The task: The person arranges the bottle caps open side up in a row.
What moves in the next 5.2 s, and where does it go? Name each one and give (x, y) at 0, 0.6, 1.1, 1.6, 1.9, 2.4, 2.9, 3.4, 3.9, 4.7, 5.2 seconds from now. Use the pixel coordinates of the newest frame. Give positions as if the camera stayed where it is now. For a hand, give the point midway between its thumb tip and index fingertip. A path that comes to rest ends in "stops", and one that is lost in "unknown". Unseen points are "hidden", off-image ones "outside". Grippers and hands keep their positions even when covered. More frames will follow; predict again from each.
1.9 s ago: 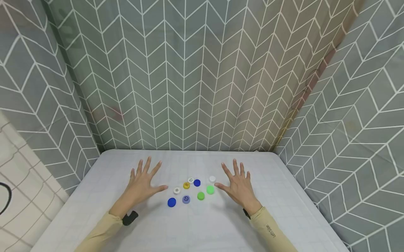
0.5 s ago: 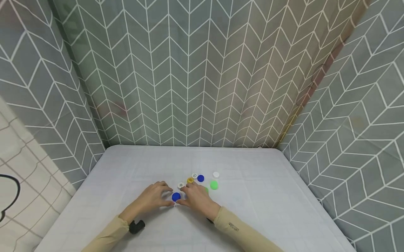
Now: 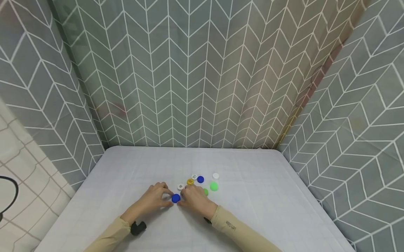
large blue bottle cap: (175, 198) (176, 199) (176, 199) (179, 195) (184, 193) (188, 198) (183, 201) (180, 200) (181, 201) (179, 206) (179, 219)
left hand: (171, 203) (171, 203) (171, 202) (175, 199) (181, 197) (185, 203) (179, 207) (176, 205) (174, 206) (178, 210) (176, 225)
right hand: (178, 202) (176, 203) (176, 202) (180, 199) (184, 198) (188, 203) (181, 208) (178, 204) (178, 203) (177, 208) (177, 222)

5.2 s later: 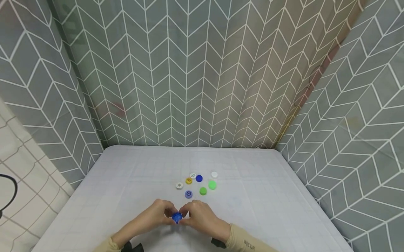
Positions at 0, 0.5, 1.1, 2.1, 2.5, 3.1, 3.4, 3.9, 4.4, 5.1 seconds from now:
large blue bottle cap: (177, 217) (180, 225) stops
left hand: (175, 223) (177, 232) (177, 232) (170, 195) (169, 189) (173, 184) (176, 186) (176, 188) (176, 190) (181, 186)
right hand: (176, 220) (179, 229) (179, 230) (191, 190) (192, 185) (184, 184) (181, 185) (180, 188) (180, 188) (185, 185)

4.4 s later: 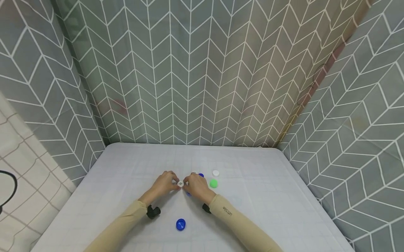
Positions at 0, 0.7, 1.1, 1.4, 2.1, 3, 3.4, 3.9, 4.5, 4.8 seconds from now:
white printed bottle cap: (181, 183) (185, 180) (194, 182) (198, 189) (198, 208) (200, 200) (200, 202) (198, 202) (198, 211) (197, 217)
left hand: (178, 188) (183, 184) (192, 187) (196, 195) (196, 214) (196, 204) (197, 204) (197, 206) (196, 216) (196, 222)
right hand: (181, 186) (186, 184) (194, 187) (198, 193) (197, 213) (199, 205) (200, 204) (196, 204) (197, 216) (197, 222)

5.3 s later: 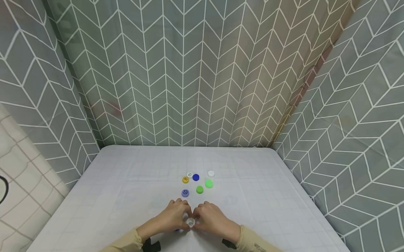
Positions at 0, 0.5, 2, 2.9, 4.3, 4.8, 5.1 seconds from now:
lavender bottle cap: (185, 193) (185, 193) (185, 193) (186, 194) (190, 190) (197, 189) (201, 191)
left hand: (189, 228) (188, 230) (182, 197) (183, 198) (187, 194) (194, 193) (198, 196)
right hand: (190, 227) (189, 228) (194, 199) (189, 199) (191, 194) (197, 192) (201, 195)

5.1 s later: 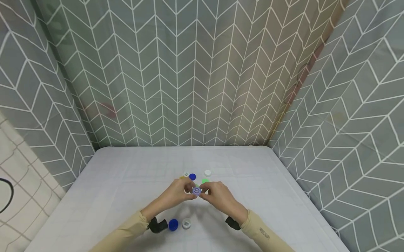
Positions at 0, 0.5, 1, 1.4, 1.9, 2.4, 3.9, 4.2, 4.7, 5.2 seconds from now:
lavender bottle cap: (197, 190) (199, 195) (199, 196) (199, 191) (199, 189) (198, 191) (198, 202) (199, 212) (199, 222) (198, 223)
left hand: (194, 196) (197, 199) (196, 200) (195, 196) (196, 193) (195, 195) (197, 208) (199, 217) (198, 229) (197, 230)
right hand: (197, 194) (199, 197) (198, 198) (198, 194) (198, 191) (197, 194) (199, 206) (200, 216) (200, 226) (200, 228)

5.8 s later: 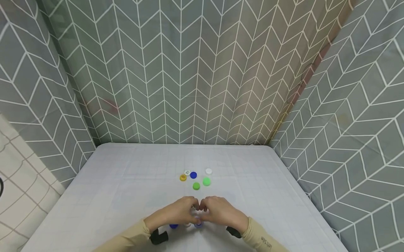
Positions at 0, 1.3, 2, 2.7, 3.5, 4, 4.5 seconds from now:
left hand: (199, 221) (192, 188) (193, 190) (194, 191) (200, 191) stops
right hand: (198, 218) (198, 188) (196, 191) (196, 190) (200, 190) stops

